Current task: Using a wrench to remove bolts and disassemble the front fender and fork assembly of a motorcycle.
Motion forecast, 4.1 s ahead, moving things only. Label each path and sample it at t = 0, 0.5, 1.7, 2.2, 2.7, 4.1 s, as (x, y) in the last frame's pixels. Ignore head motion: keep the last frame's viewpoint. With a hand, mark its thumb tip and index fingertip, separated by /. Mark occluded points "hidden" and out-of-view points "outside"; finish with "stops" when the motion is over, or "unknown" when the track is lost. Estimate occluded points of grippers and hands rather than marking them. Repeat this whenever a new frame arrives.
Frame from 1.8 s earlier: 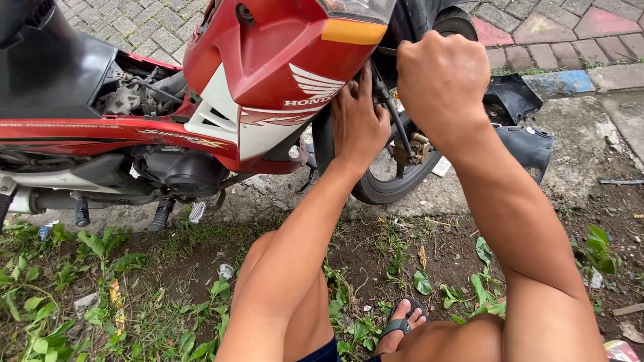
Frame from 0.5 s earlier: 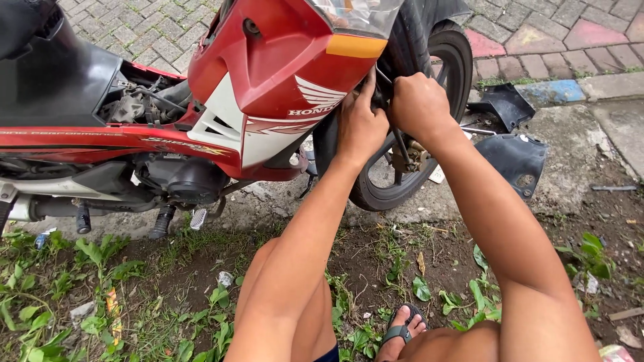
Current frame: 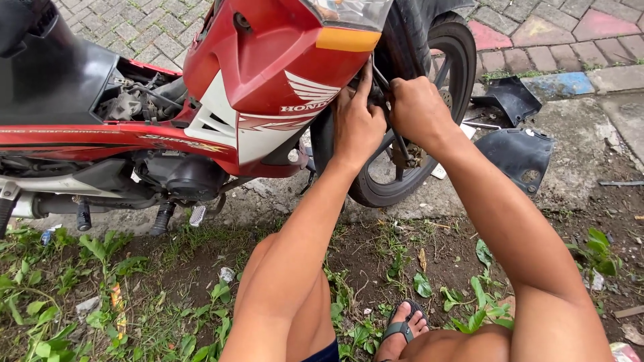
silver offset ring wrench: (387, 90) (433, 77) (461, 96) (463, 97) (458, 98) (389, 62)
left hand: (373, 106)/(367, 57) (373, 78)/(368, 71) (374, 57)/(358, 43) (377, 58)/(361, 43) (377, 58)/(362, 46) (370, 97)/(367, 79)
right hand: (400, 100)/(404, 107) (441, 96)/(454, 105) (475, 110)/(485, 123) (487, 113)/(488, 131) (481, 113)/(479, 130) (416, 73)/(412, 74)

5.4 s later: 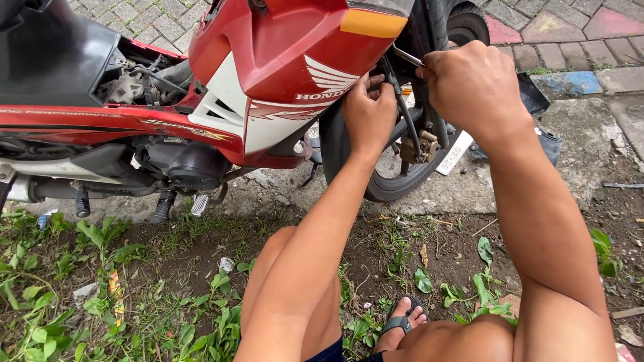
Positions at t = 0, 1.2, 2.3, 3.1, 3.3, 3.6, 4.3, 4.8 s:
silver offset ring wrench: (416, 61) (408, 75) (489, 75) (464, 57) (465, 55) (465, 56) (483, 45) (444, 40)
left hand: (385, 86)/(385, 75) (399, 89)/(379, 63) (399, 43)/(390, 68) (392, 38)/(386, 35) (392, 41)/(383, 33) (395, 42)/(381, 34) (395, 40)/(381, 32) (400, 42)/(384, 37)
right hand: (427, 70)/(430, 69) (412, 91)/(419, 92) (504, 85)/(509, 96) (445, 47)/(451, 58) (446, 46)/(456, 57) (446, 48)/(455, 60) (481, 37)/(462, 56) (449, 44)/(441, 37)

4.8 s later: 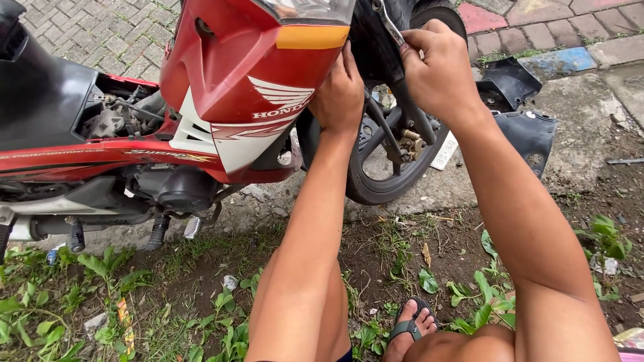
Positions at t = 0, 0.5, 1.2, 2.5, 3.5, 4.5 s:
silver offset ring wrench: (399, 40) (385, 54) (352, 54) (363, 69) (362, 53) (376, 60)
left hand: (354, 48)/(340, 44) (349, 64)/(348, 89) (359, 93)/(339, 68) (353, 98)/(331, 62) (353, 100)/(333, 64) (349, 105)/(335, 64)
right hand: (404, 43)/(397, 37) (402, 56)/(389, 47) (379, 72)/(375, 75) (383, 83)/(382, 86) (390, 66)/(386, 73) (394, 64)/(385, 53)

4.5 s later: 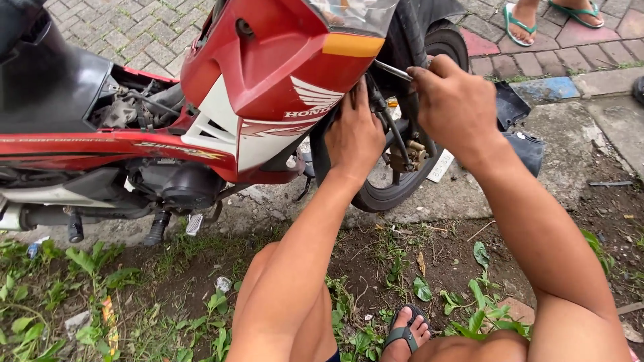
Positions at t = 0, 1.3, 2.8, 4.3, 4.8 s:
right hand: (418, 79)/(410, 69) (428, 90)/(422, 92) (429, 99)/(421, 78) (425, 111)/(424, 96) (421, 109)/(414, 81)

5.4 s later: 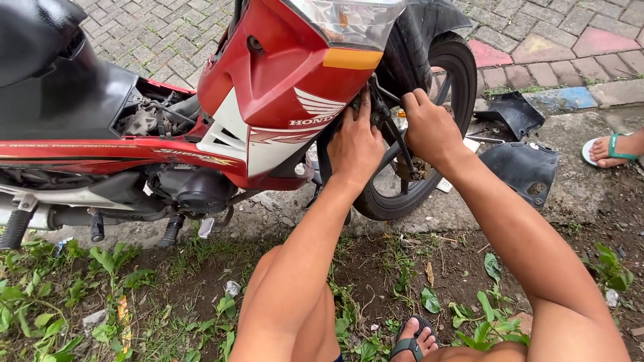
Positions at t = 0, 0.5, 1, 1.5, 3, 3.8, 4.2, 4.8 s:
silver offset ring wrench: (395, 100) (399, 96) (400, 86) (402, 97) (402, 89) (403, 97) (398, 86) (398, 83)
right hand: (417, 120)/(409, 105) (423, 129)/(415, 108) (427, 100)/(421, 97) (420, 120)/(419, 111) (429, 107)/(429, 112) (429, 120)/(428, 118) (425, 103)/(426, 111) (423, 101)/(424, 104)

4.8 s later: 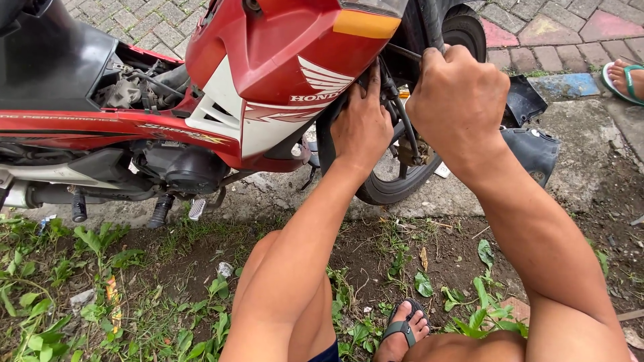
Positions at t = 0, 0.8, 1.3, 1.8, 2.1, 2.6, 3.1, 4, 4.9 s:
silver offset ring wrench: (413, 55) (407, 79) (415, 65) (414, 60) (406, 69) (402, 76) (423, 40) (413, 62) (414, 52)
right hand: (439, 78)/(440, 82) (430, 112)/(426, 95) (438, 89)/(435, 76) (433, 86)/(436, 75) (424, 101)/(425, 84) (421, 113)/(416, 89) (464, 86)/(422, 39) (419, 80)/(397, 55) (432, 96)/(423, 60)

